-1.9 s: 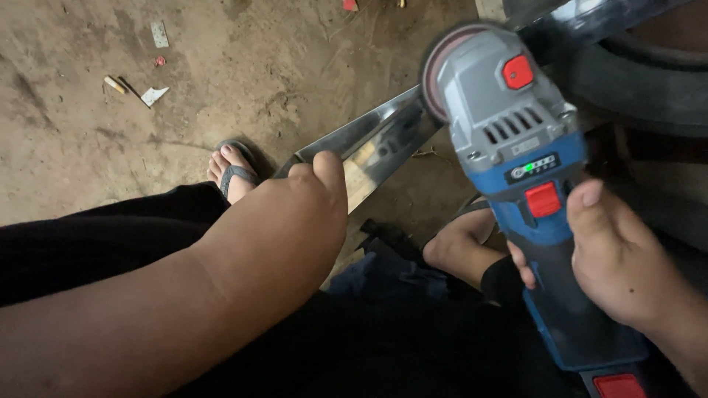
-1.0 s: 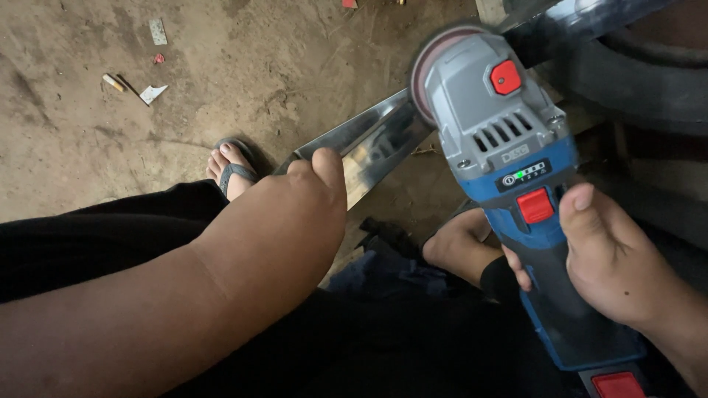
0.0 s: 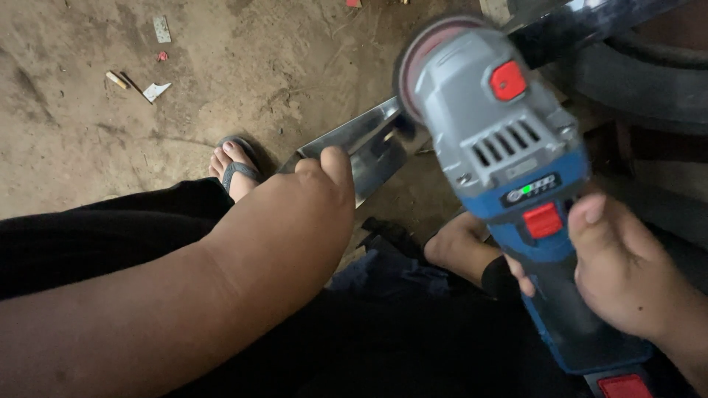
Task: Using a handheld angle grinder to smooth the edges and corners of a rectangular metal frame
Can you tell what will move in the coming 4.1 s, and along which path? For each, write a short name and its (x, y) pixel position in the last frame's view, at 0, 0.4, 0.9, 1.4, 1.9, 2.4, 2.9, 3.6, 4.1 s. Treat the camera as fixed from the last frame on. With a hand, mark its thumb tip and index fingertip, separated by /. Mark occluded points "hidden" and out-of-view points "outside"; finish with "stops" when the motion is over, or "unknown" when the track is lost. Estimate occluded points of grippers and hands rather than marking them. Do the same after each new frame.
blue and grey cordless angle grinder: (538, 208) (557, 185) (547, 180) (538, 185) (520, 206) (533, 193) (536, 187) (548, 184) (519, 221)
rectangular shiny metal frame: (394, 135) (416, 118) (415, 119) (409, 124) (388, 138) (404, 129) (409, 124) (414, 121) (379, 142)
left hand: (303, 213)/(314, 211) (300, 218)/(313, 204) (302, 215)/(313, 208) (298, 220)/(310, 213) (302, 218)/(311, 213) (298, 221)/(312, 211) (298, 212)/(314, 212) (298, 218)/(313, 210) (291, 213)/(299, 204)
right hand: (579, 193)/(500, 245) (602, 168)/(516, 231) (588, 164)/(509, 216) (581, 166)/(503, 224) (567, 192)/(501, 233) (575, 179)/(501, 237) (571, 167)/(508, 236) (586, 165)/(506, 222) (565, 207)/(494, 239)

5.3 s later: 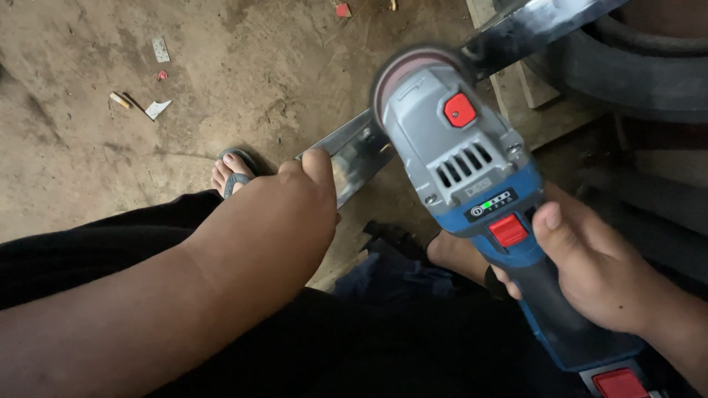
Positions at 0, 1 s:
blue and grey cordless angle grinder: (501, 219) (537, 214)
left hand: (279, 217)/(288, 216) (299, 229)/(320, 145)
right hand: (540, 206)/(495, 235) (588, 210)/(511, 253)

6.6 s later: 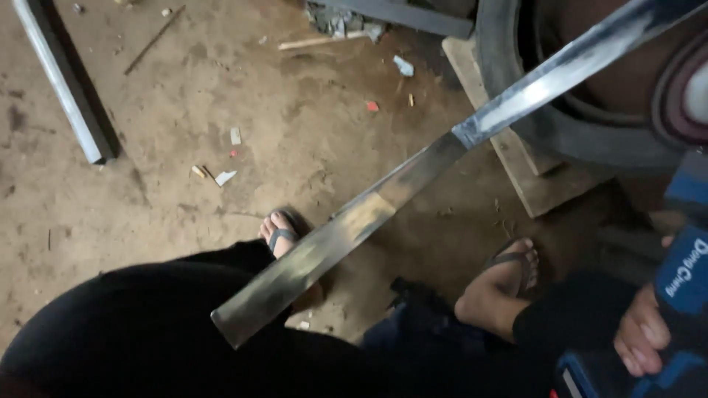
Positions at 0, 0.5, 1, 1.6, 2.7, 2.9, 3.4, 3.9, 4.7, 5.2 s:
blue and grey cordless angle grinder: hidden (654, 246) (657, 228) (562, 223) (540, 233) (542, 230) (560, 242) (527, 250) (517, 246) (521, 230)
rectangular shiny metal frame: (431, 160) (431, 160) (431, 160) (431, 160) (431, 160) (431, 160) (417, 156) (410, 162) (400, 166) (413, 158)

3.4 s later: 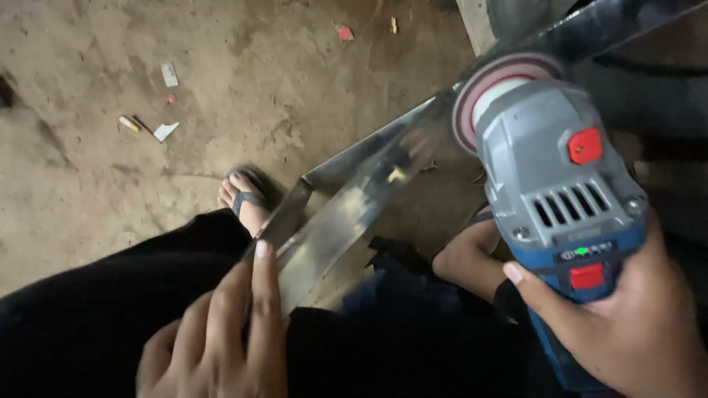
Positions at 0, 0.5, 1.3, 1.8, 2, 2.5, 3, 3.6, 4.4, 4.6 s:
blue and grey cordless angle grinder: (577, 243) (533, 244) (523, 240) (530, 222) (519, 242) (523, 227) (529, 222) (535, 226) stops
rectangular shiny metal frame: (415, 144) (402, 144) (390, 151) (408, 142) (397, 150) (409, 148) (412, 145) (412, 150) (413, 148) (417, 145)
left hand: (271, 280)/(261, 238) (276, 297)/(256, 246) (274, 308)/(257, 249) (280, 310)/(263, 251) (280, 308)/(262, 252) (282, 313)/(265, 253) (264, 289)/(271, 259) (270, 287)/(273, 261) (267, 281)/(274, 258) (267, 283)/(274, 261)
right hand: (518, 276)/(602, 194) (491, 279)/(566, 208) (487, 277)/(545, 209) (489, 259)/(547, 199) (484, 273)/(542, 209) (486, 265)/(550, 203) (489, 255)/(550, 205) (494, 260)/(553, 211) (491, 263)/(553, 215) (495, 254)/(555, 215)

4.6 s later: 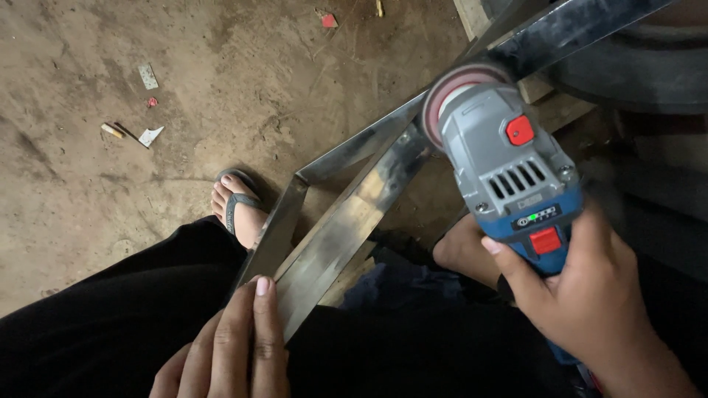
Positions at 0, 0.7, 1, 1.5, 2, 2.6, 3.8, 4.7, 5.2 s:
blue and grey cordless angle grinder: (534, 219) (536, 215) (512, 243) (519, 233) (520, 222) (513, 221) (497, 232) hidden hidden
rectangular shiny metal frame: (406, 148) (409, 148) (387, 171) (395, 165) (399, 158) (396, 160) (378, 182) (447, 104) (455, 112)
left hand: (258, 303)/(264, 280) (272, 321)/(265, 279) (261, 304)/(265, 281) (268, 304)/(268, 282) (267, 314)/(269, 280) (263, 299)/(271, 282) (260, 300)/(271, 283) (292, 322)/(247, 262) (306, 309)/(253, 249)
right hand: (493, 252)/(554, 208) (491, 249)/(552, 197) (482, 276)/(542, 204) (483, 271)/(547, 200) (481, 261)/(543, 204) (475, 261)/(536, 197) (465, 268)/(524, 205) unknown

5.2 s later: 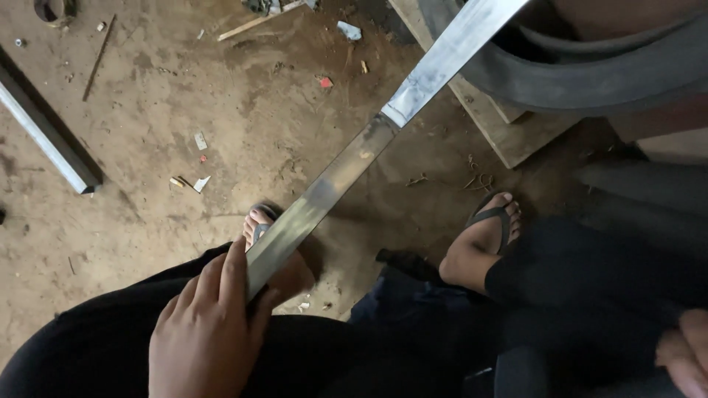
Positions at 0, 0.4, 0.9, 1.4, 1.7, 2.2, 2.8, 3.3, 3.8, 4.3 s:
blue and grey cordless angle grinder: hidden (594, 361) (673, 333) (691, 350) (682, 351) (678, 350) (678, 345) (615, 314) (518, 310) (462, 223)
rectangular shiny metal frame: (376, 135) (373, 138) (371, 139) (372, 142) (375, 141) (375, 141) (375, 141) (378, 138) (381, 140) (368, 173)
left hand: (278, 287)/(238, 241) (284, 288)/(240, 237) (289, 289)/(255, 227) (282, 275)/(306, 219) (280, 319)/(289, 257) (347, 244)/(348, 174) (240, 97)/(244, 51) (279, 311)/(240, 251) (273, 302)/(241, 261) (288, 310)/(257, 266)

